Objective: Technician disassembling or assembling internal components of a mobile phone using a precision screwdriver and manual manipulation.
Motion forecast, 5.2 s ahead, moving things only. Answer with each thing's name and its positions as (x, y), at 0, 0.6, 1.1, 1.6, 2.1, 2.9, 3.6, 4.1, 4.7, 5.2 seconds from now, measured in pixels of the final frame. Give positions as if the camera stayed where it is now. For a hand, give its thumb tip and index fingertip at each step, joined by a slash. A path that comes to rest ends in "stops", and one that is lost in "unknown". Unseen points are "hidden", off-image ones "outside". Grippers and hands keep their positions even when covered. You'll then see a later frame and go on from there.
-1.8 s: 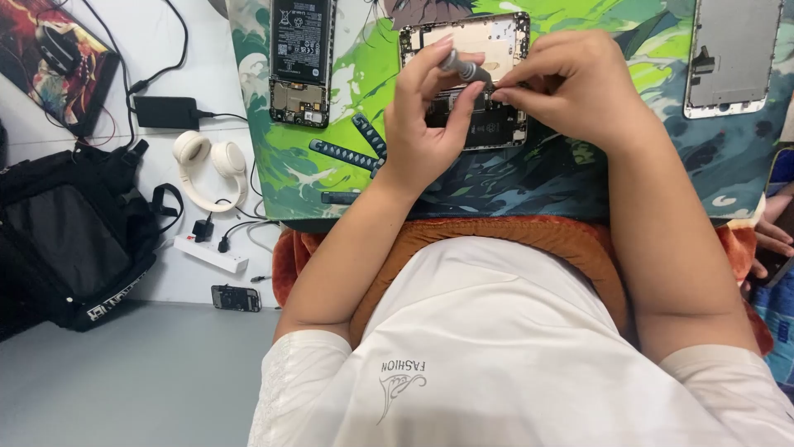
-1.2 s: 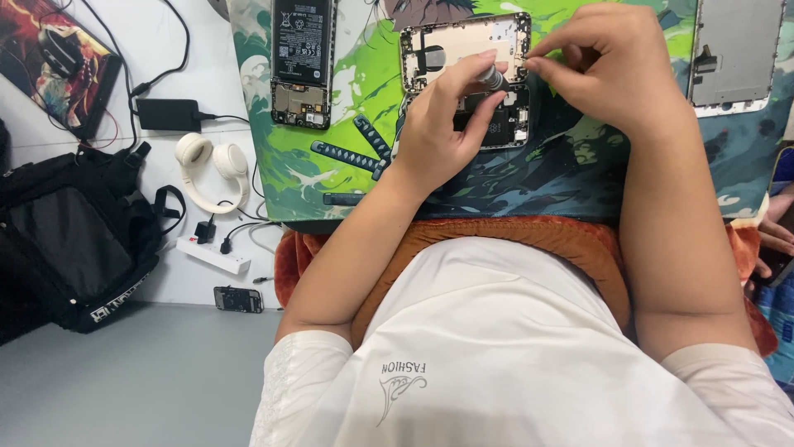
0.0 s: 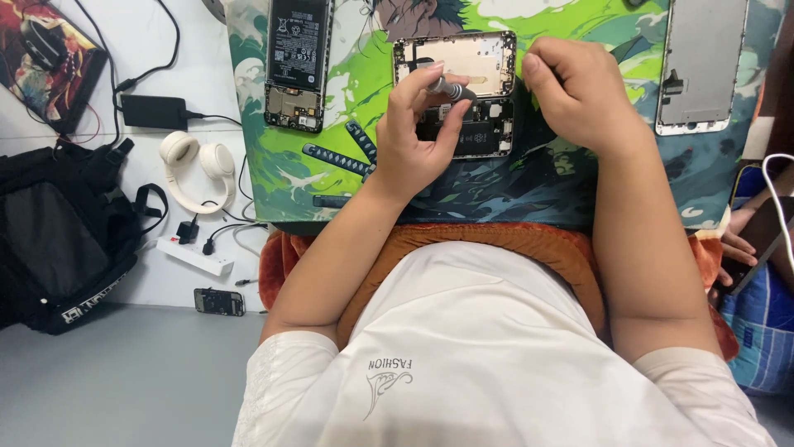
grey precision screwdriver: (454, 91) (455, 91) (472, 100) (479, 102) hidden hidden (469, 93) (467, 93) (470, 90) (481, 96)
left hand: (466, 106)/(441, 74) (466, 106)/(444, 72) (480, 116)/(468, 85) (485, 115)/(481, 89) (480, 125)/(513, 103) (475, 125)/(509, 103) (479, 112)/(462, 77) (475, 112)/(451, 79) (485, 108)/(464, 62) (491, 109)/(480, 67)
right hand: (529, 61)/(538, 85) (506, 85)/(509, 87) (503, 93)/(509, 92) (503, 96)/(512, 92) (517, 92)/(511, 91) (517, 95)/(512, 94) (497, 104)/(506, 99) (489, 110)/(495, 104) (524, 113)/(537, 113) (530, 126)/(527, 126)

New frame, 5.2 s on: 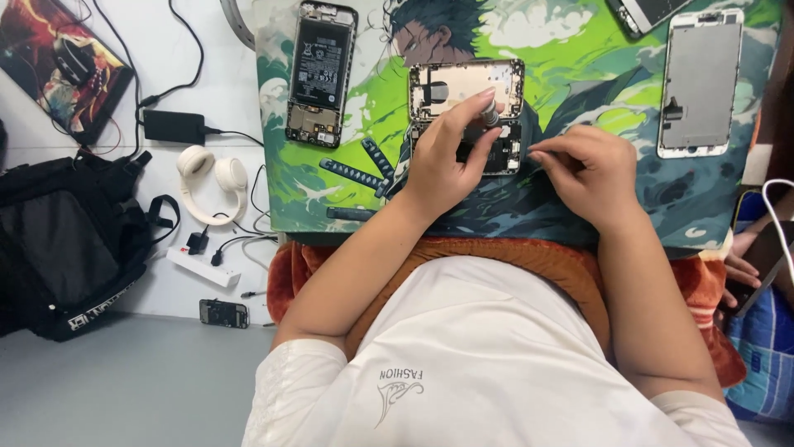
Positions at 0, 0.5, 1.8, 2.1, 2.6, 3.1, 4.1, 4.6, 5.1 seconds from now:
grey precision screwdriver: (490, 117) (505, 129) hidden hidden (505, 130) (506, 129) (496, 132) (510, 138) (511, 140)
left hand: (499, 129)/(490, 90) (511, 145)/(508, 114) (493, 163)/(530, 136) (491, 160)/(529, 129) (510, 146)/(508, 114) (510, 144)/(510, 110) (507, 151)/(493, 113) (516, 155)/(514, 118) (494, 178)/(534, 162)
right hand: (535, 146)/(533, 146) (517, 166)/(529, 166) (517, 164)/(530, 169) (516, 165)/(529, 169) (518, 164)/(530, 168) (508, 168)/(521, 175) (531, 146)/(531, 147) (523, 155)/(527, 159) (534, 150)/(535, 162)

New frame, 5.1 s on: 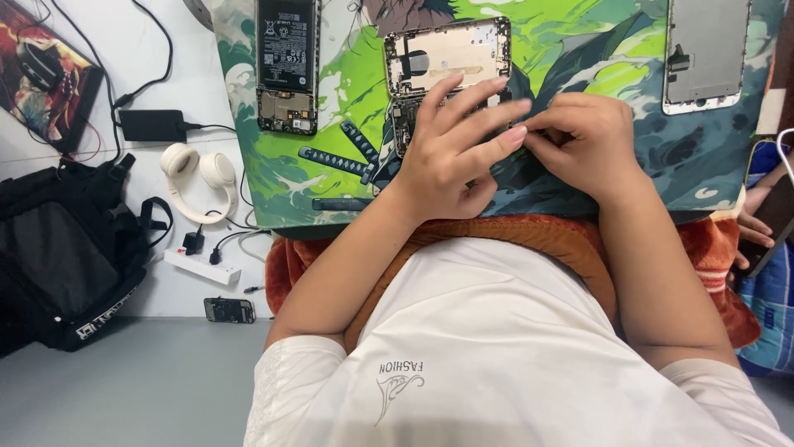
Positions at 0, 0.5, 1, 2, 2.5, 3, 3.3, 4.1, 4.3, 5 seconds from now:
grey precision screwdriver: (498, 113) (500, 115) (501, 117) (491, 108) (491, 106) (483, 107) (491, 110) (499, 126) (501, 128) (503, 131)
left hand: (483, 156)/(524, 136) (512, 133)/(523, 114) (504, 131)/(504, 99) (497, 127)/(492, 91) (501, 128)/(485, 88) (492, 120)/(471, 80) (501, 123)/(483, 84) (508, 136)/(511, 104) (508, 137)/(516, 106) (505, 155)/(533, 135)
right hand: (526, 120)/(527, 133) (516, 124)/(526, 136) (509, 132)/(521, 135) (511, 130)/(522, 135) (509, 130)/(520, 133) (520, 123)/(519, 122) (522, 123)/(519, 120) (528, 112)/(524, 113) (521, 118)/(522, 117) (523, 123)/(524, 123)

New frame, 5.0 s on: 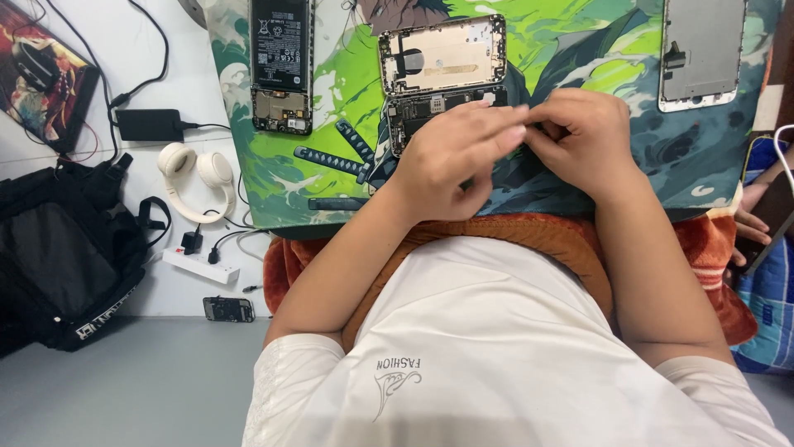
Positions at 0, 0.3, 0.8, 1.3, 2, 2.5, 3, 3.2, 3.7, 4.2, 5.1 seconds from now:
grey precision screwdriver: (499, 130) (501, 131) (503, 133) (489, 111) (496, 106) hidden hidden hidden (496, 106) stops
left hand: (501, 154)/(528, 133) (483, 162)/(523, 146) (499, 142)/(512, 118) (497, 132)/(483, 91) (501, 124)/(499, 87) (491, 143)/(529, 114) (474, 145)/(533, 123) (508, 133)/(532, 115) (500, 123)/(498, 92) (492, 135)/(521, 113) (500, 124)/(489, 87)
right hand: (520, 121)/(521, 121) (530, 116)/(530, 128) (515, 120)/(521, 124) (505, 136)/(516, 132) (505, 138)/(516, 140) (505, 134)/(526, 141) (514, 126)/(561, 147) (508, 133)/(519, 139) (508, 129)/(521, 128) (508, 128)/(523, 132) (508, 126)/(518, 126)

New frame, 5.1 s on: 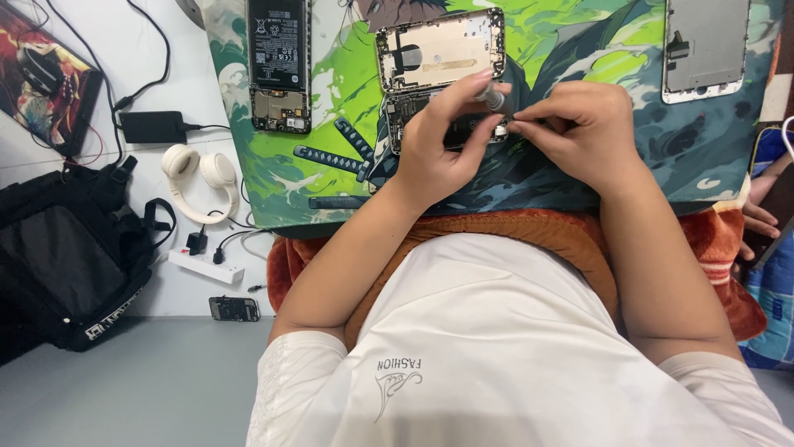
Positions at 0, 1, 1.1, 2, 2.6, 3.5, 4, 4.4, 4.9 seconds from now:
grey precision screwdriver: (493, 98) (494, 94) (494, 94) (497, 90) (488, 93) (511, 125) (494, 107) (482, 85) (497, 87)
left hand: (498, 118)/(486, 81) (494, 108)/(497, 81) (492, 119)/(519, 93) (500, 105)/(500, 74) (499, 115)/(479, 74) (519, 131)/(536, 125) (506, 119)/(492, 88) (492, 100)/(481, 68) (500, 103)/(497, 71)
right hand: (507, 121)/(517, 121) (503, 132)/(517, 136) (505, 133)/(518, 136) (506, 125)/(516, 125) (505, 121)/(517, 119) (521, 111)/(524, 111) (521, 110)/(520, 110) (517, 115)/(520, 116) (507, 137)/(517, 135)

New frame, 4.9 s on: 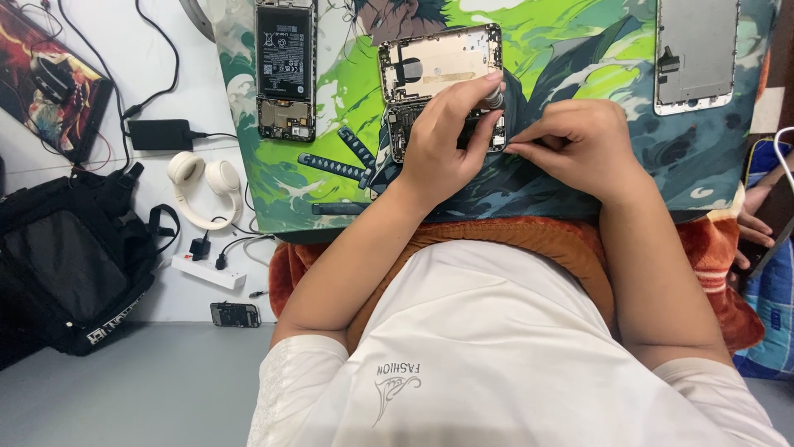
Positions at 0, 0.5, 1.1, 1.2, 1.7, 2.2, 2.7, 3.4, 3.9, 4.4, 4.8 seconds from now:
grey precision screwdriver: (495, 98) (501, 99) (509, 100) (510, 100) (494, 92) (495, 99) (500, 102) (498, 102) (496, 101) (494, 109) (503, 120)
left hand: (499, 113)/(495, 82) (495, 128)/(524, 94) (507, 119)/(522, 94) (503, 113)/(514, 87) (498, 106)/(495, 74) (495, 112)/(497, 87) (498, 116)/(502, 94) (504, 123)/(521, 94) (506, 122)/(491, 82) (504, 128)/(489, 94) (515, 134)/(503, 101)
right hand: (505, 146)/(516, 144) (505, 142)/(520, 146) (505, 143)/(519, 144) (506, 140)/(518, 139) (506, 130)/(518, 133) (505, 130)/(520, 135) (505, 130)/(520, 135) (507, 129)/(519, 136) (510, 126)/(520, 126) (511, 125)/(518, 126) (517, 124)/(519, 124)

